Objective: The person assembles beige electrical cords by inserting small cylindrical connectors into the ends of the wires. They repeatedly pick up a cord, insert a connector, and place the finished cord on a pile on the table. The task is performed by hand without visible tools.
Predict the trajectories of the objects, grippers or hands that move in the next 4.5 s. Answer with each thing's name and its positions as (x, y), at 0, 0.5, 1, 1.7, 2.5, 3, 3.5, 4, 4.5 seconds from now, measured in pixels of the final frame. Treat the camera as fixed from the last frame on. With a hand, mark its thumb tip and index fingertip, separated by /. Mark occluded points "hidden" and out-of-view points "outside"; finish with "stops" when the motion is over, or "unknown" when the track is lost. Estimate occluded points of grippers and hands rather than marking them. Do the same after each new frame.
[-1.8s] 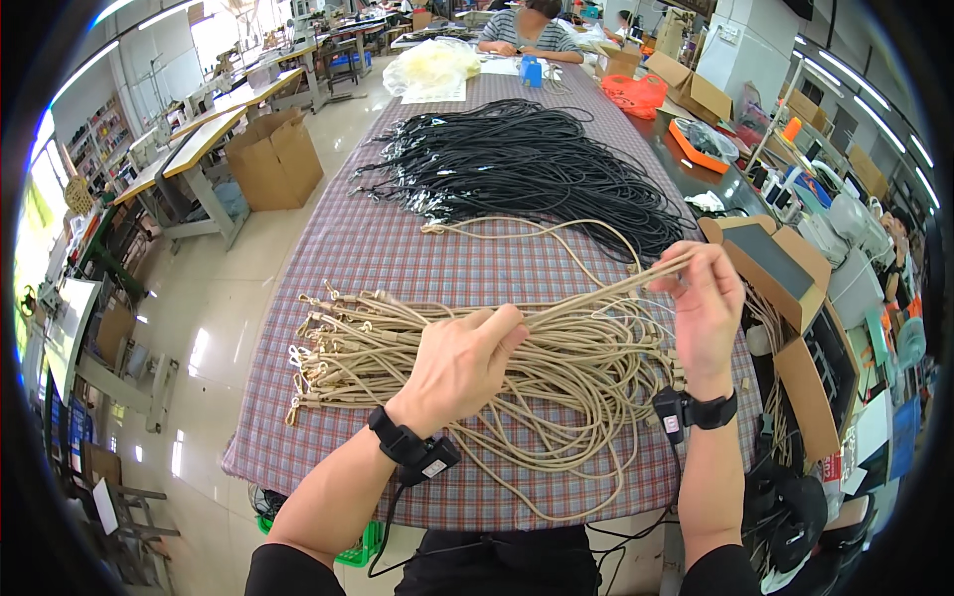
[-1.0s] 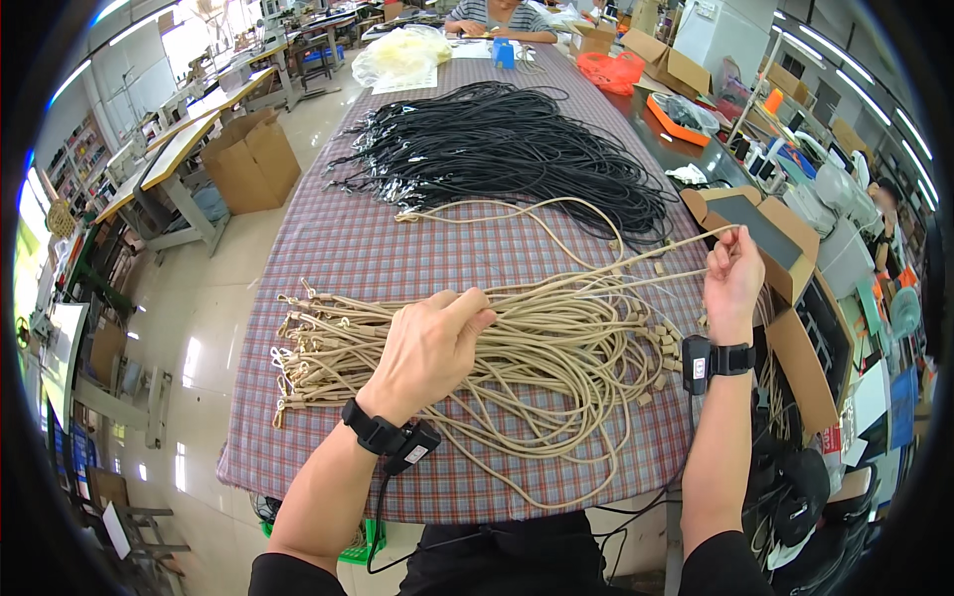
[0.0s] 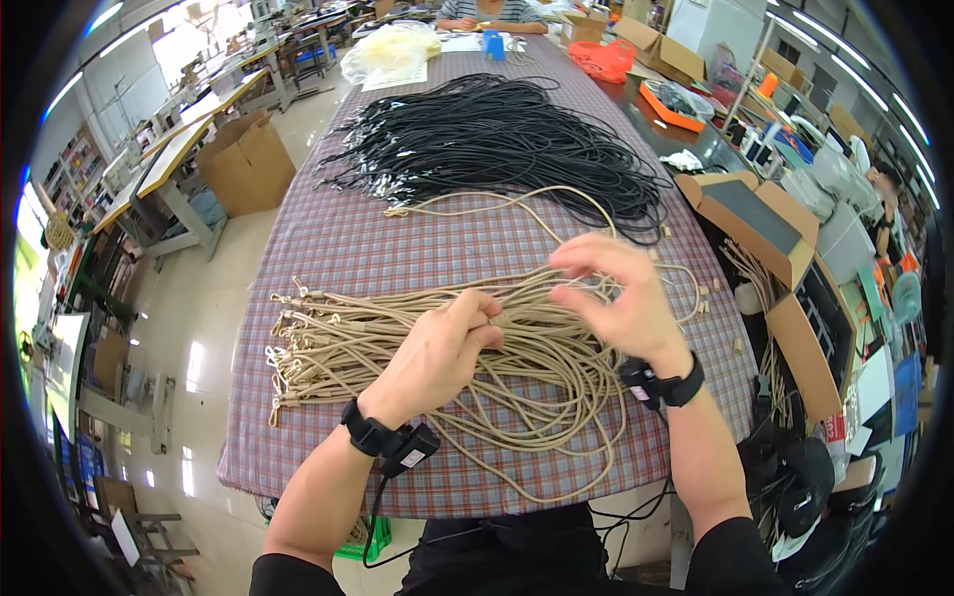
beige cord with metal clasps: (529, 301) (525, 318) (521, 318) (523, 321) (522, 322) (524, 314) (522, 320) (513, 315) (521, 324)
small beige cylindrical connector: hidden (509, 321) (508, 320) (497, 327) (492, 332) (497, 317) (497, 324) (485, 311) (511, 328)
left hand: (488, 331)/(495, 310) (503, 329)/(498, 319) (500, 324)/(501, 327) (509, 334)/(503, 321) (508, 339)/(500, 325) (485, 317)/(491, 313) (491, 327)/(497, 319) (503, 320)/(502, 306) (510, 327)/(514, 330)
right hand: (557, 297)/(557, 266) (529, 328)/(525, 315) (530, 326)/(532, 315) (530, 329)/(534, 318) (539, 323)/(542, 319) (538, 315)/(540, 317) (539, 315)/(540, 315) (531, 325)/(531, 318) (527, 332)/(525, 321)

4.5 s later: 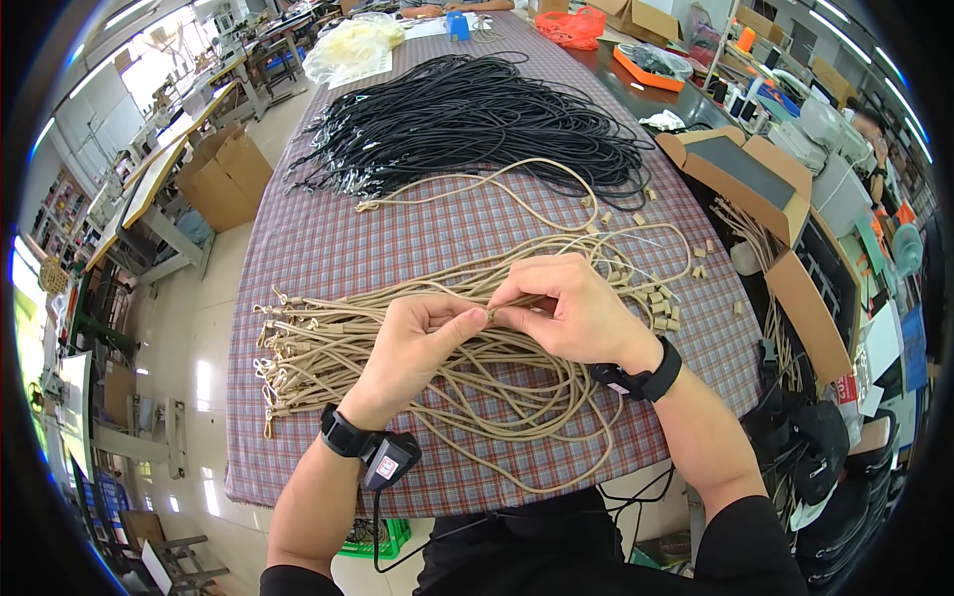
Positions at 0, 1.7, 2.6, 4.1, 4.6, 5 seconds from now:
beige cord with metal clasps: (495, 310) (486, 305) (491, 303) (480, 284) (475, 308) (484, 299)
small beige cylindrical connector: (486, 314) (460, 310) (480, 304) hidden (447, 314) (462, 307)
left hand: (483, 314)/(490, 317) (469, 314)/(463, 292) (465, 305)/(471, 298) (440, 289)/(455, 282) (444, 307)/(456, 308) (456, 309)/(465, 304)
right hand: (501, 318)/(498, 306) (505, 304)/(504, 304) (501, 302)/(498, 305) (505, 286)/(503, 284) (496, 308)/(493, 304) (508, 302)/(504, 298)

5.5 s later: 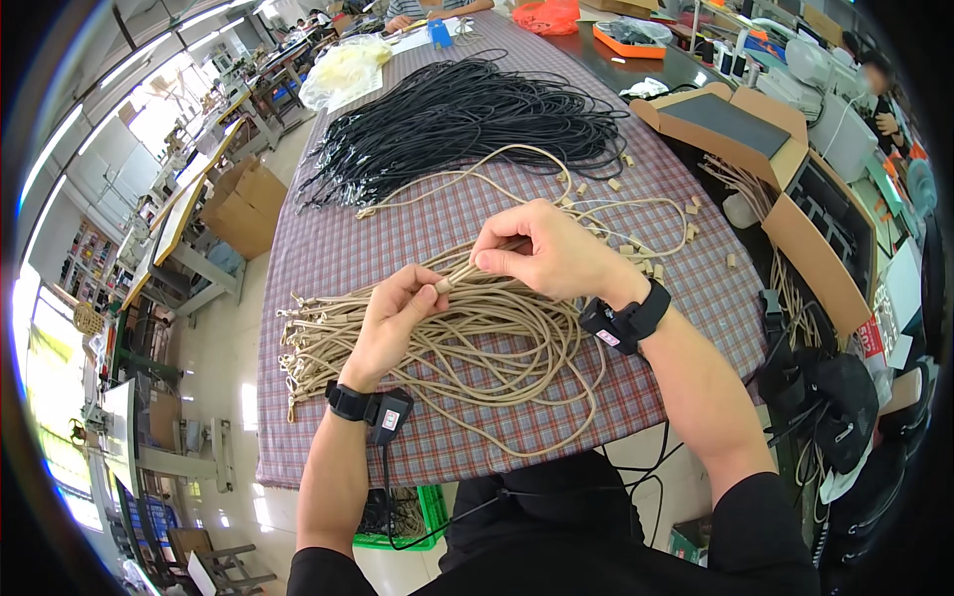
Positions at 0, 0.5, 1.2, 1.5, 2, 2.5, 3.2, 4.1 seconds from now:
beige cord with metal clasps: (462, 273) (465, 269) (465, 272) (460, 274) (455, 287) (469, 289) (464, 286) (400, 275)
small beige cylindrical connector: (443, 285) (445, 281) (447, 286) (442, 282) (436, 296) (441, 294) (446, 293) (293, 302)
left hand: (436, 286)/(446, 286) (435, 283)/(443, 283) (445, 287)/(450, 285) (434, 281)/(444, 283) (427, 297)/(439, 295) (454, 297)/(463, 309) (440, 291)/(450, 293) (288, 301)/(289, 302)
right hand: (479, 265)/(481, 265) (484, 260)/(484, 260) (481, 267)/(481, 267) (475, 272)/(477, 271) (472, 284)/(474, 283) (480, 285)/(480, 279) (478, 279)/(478, 278) (499, 261)/(500, 260)

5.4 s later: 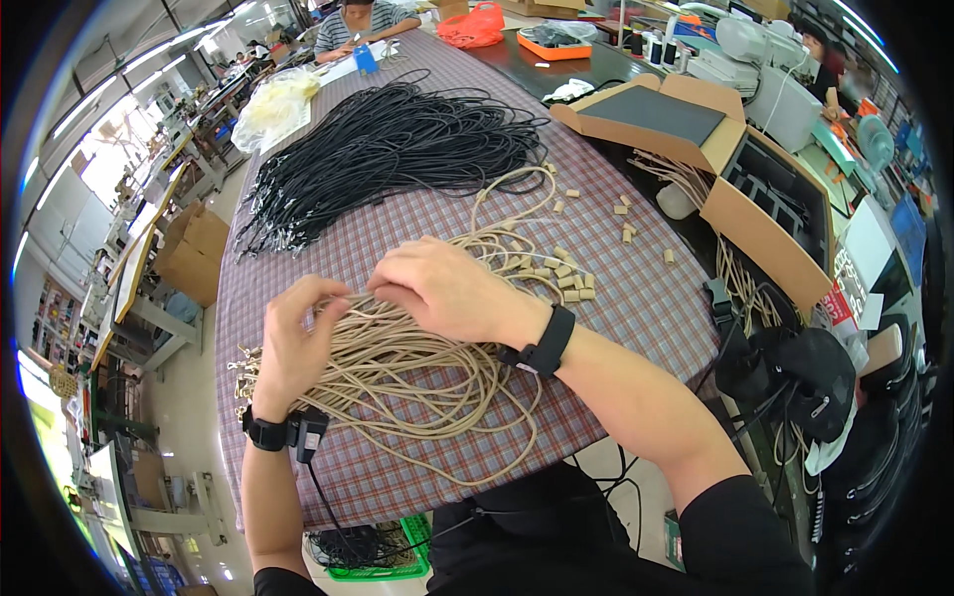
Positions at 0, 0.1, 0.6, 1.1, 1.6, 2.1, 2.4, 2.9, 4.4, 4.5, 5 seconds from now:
beige cord with metal clasps: (447, 247) (404, 275) (355, 268) (355, 269) (348, 325) (347, 339) (356, 334) (337, 325) (349, 327) (353, 331) (365, 336)
clear plastic threading strip: hidden hidden hidden hidden (509, 233) (472, 252) (469, 248) (383, 233) (345, 276) (364, 291) (379, 273)
left hand: (338, 301)/(341, 294) (303, 301)/(305, 296) (253, 325)/(251, 311) (251, 341)/(246, 321) (377, 344)/(386, 318) (374, 324)/(392, 333) (361, 316)/(380, 328) (326, 304)/(338, 313) (345, 309)/(361, 331) (359, 318)/(375, 341) (378, 326)/(385, 314)
right hand: (387, 299)/(377, 282) (394, 280)/(395, 274) (459, 222)/(463, 224) (459, 204)/(457, 201) (387, 347)/(380, 333) (481, 254)/(482, 242) (473, 249)/(480, 240) (423, 222)/(410, 218) (407, 267)/(398, 259) (407, 304)/(398, 296) (404, 297)/(401, 289)

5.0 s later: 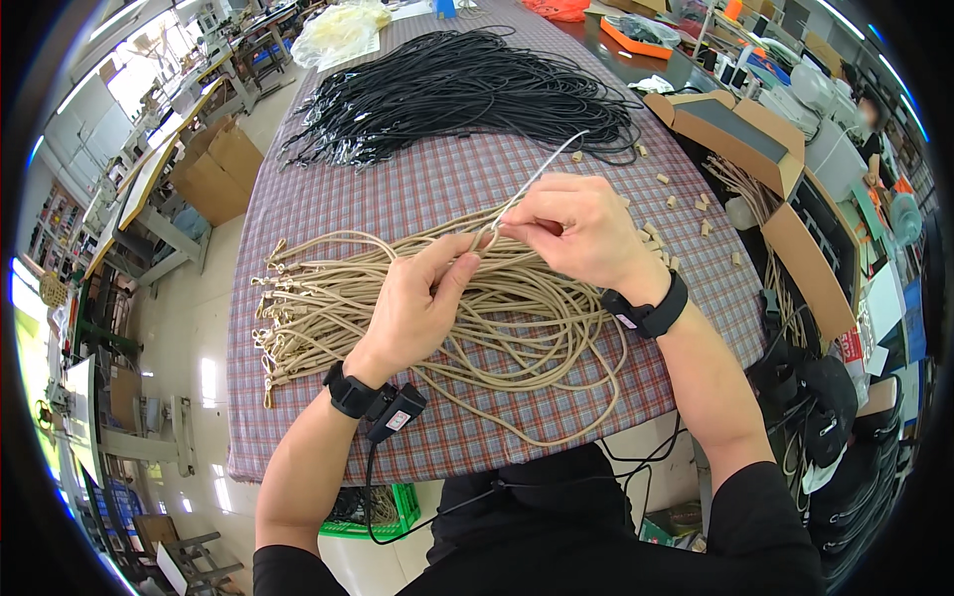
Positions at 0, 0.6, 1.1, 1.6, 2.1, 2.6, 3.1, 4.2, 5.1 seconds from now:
beige cord with metal clasps: (440, 268) (446, 267) (465, 262) (483, 273) (496, 283) (509, 295) hidden (570, 243) (558, 260)
clear plastic threading strip: (522, 194) (518, 169) (570, 119) (557, 138) (612, 201) (633, 212) (641, 207) (654, 190) (662, 196)
left hand: (474, 257)/(479, 246) (473, 270)/(482, 244) (473, 271)/(488, 244) (484, 287)/(498, 270) (493, 293)/(502, 282) (553, 268)/(557, 238) (664, 299)/(668, 271) (595, 187)/(600, 196) (569, 172)/(566, 163)
right hand: (513, 231)/(514, 222) (488, 250)/(493, 226) (491, 200)/(478, 159) (520, 145)/(520, 202) (665, 117)/(659, 144) (641, 90)/(631, 135) (628, 91)/(613, 135) (674, 92)/(660, 135) (668, 130)/(653, 138)

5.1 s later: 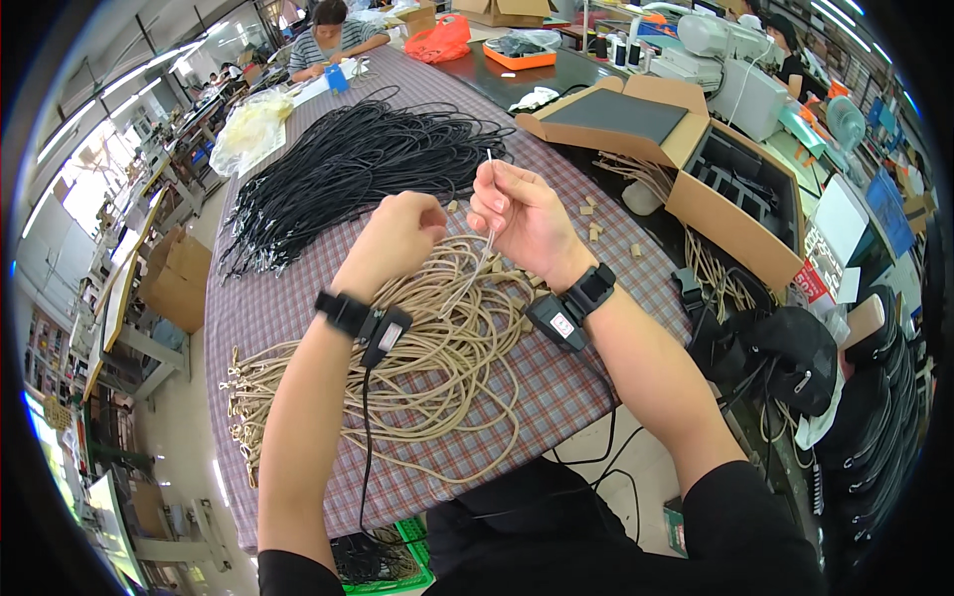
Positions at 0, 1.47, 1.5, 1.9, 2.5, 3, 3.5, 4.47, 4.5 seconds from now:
beige cord with metal clasps: (425, 322) hidden hidden hidden hidden hidden (301, 335) hidden hidden
clear plastic threading strip: (489, 238) (250, 248) (239, 251) (222, 255) (248, 234) (212, 247) (270, 159) (338, 167) (348, 164)
small beige cylindrical connector: (450, 207) (212, 249) (205, 251) (203, 263) (221, 242) (246, 244) (271, 223) (260, 231) (256, 231)
left hand: (439, 228)/(437, 220) (210, 252)/(215, 242) (200, 254)/(206, 244) (202, 264)/(204, 253) (214, 247)/(211, 230) (168, 254)/(173, 256) (267, 230)/(259, 188) (251, 225)/(269, 261) (249, 226)/(266, 260)
right hand: (500, 162)/(484, 178) (250, 253)/(266, 253) (238, 256)/(254, 254) (219, 258)/(237, 261) (226, 244)/(237, 249) (245, 264)/(260, 262) (251, 205)/(262, 229) (279, 231)/(265, 220) (286, 233)/(276, 223)

